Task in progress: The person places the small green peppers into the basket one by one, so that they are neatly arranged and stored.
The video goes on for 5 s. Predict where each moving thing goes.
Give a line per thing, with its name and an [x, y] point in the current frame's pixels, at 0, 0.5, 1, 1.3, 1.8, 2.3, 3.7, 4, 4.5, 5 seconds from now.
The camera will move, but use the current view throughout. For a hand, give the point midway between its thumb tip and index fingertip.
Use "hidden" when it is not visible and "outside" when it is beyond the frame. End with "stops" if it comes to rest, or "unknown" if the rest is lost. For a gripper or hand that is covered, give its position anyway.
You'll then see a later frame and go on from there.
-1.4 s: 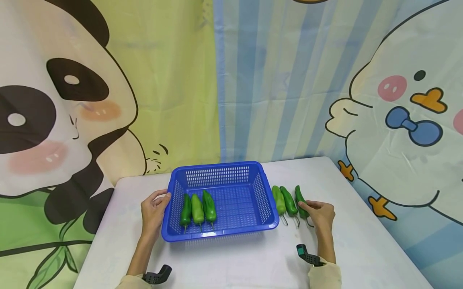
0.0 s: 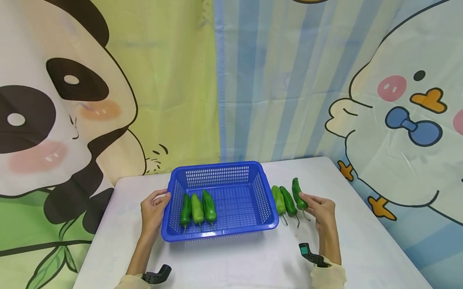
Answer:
dark green pepper: [298, 194] [292, 192] [288, 190] [285, 189] [281, 186] [275, 185] [246, 185] [239, 187] [230, 192] [224, 198]
right hand: [301, 195] [294, 194] [291, 192] [289, 190] [285, 187] [279, 186] [248, 187] [241, 189] [231, 194] [223, 201]

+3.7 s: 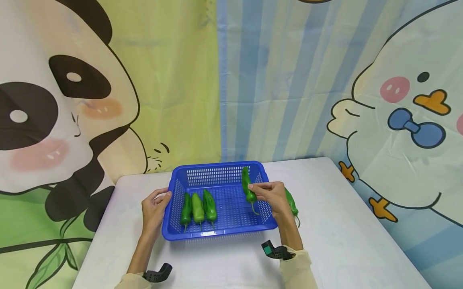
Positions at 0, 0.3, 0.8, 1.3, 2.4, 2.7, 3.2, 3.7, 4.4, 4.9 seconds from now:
dark green pepper: [247, 185] [240, 186] [231, 191] [225, 198] [219, 201] stops
right hand: [250, 187] [242, 189] [232, 193] [224, 201] [219, 199] [218, 201] [218, 200] [219, 199] [223, 198] [232, 197]

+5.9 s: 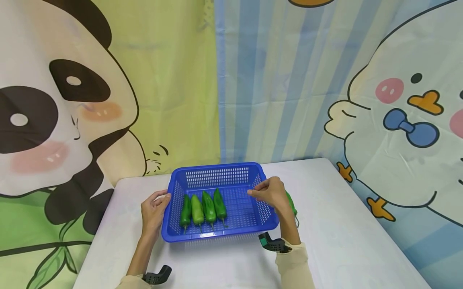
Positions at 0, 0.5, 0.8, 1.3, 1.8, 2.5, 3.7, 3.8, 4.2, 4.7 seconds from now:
right hand: [251, 193] [264, 190] [273, 190] [288, 195] [293, 200] [291, 203] stops

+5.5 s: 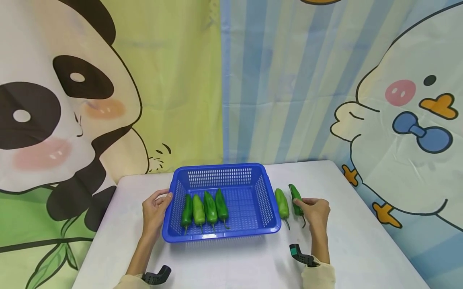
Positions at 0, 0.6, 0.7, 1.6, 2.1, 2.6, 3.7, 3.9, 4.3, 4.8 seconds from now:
dark green pepper: [297, 200] [296, 195] [296, 195] [292, 190] [287, 188] [284, 187] [270, 185] [266, 186] [258, 187] [249, 188]
right hand: [298, 202] [298, 198] [298, 197] [296, 192] [291, 191] [289, 189] [274, 188] [270, 188] [261, 189] [251, 191]

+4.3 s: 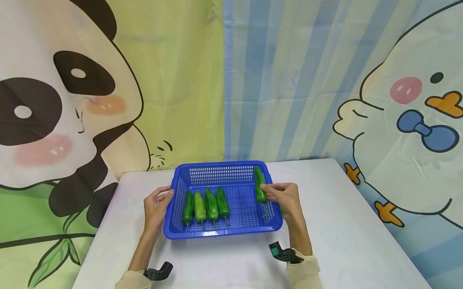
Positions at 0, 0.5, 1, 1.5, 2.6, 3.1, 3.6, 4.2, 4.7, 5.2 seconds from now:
dark green pepper: [260, 185] [250, 186] [241, 190] [236, 195] [232, 200] stops
right hand: [263, 187] [252, 189] [241, 192] [236, 196] [233, 199] [233, 199] [234, 198] [236, 199] [244, 192] [254, 186]

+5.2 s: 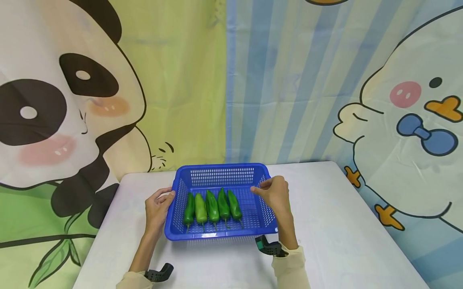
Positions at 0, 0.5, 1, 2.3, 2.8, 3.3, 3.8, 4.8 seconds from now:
right hand: [255, 188] [275, 186] [289, 191] [287, 207] [286, 207] [285, 208] [286, 207] [287, 200]

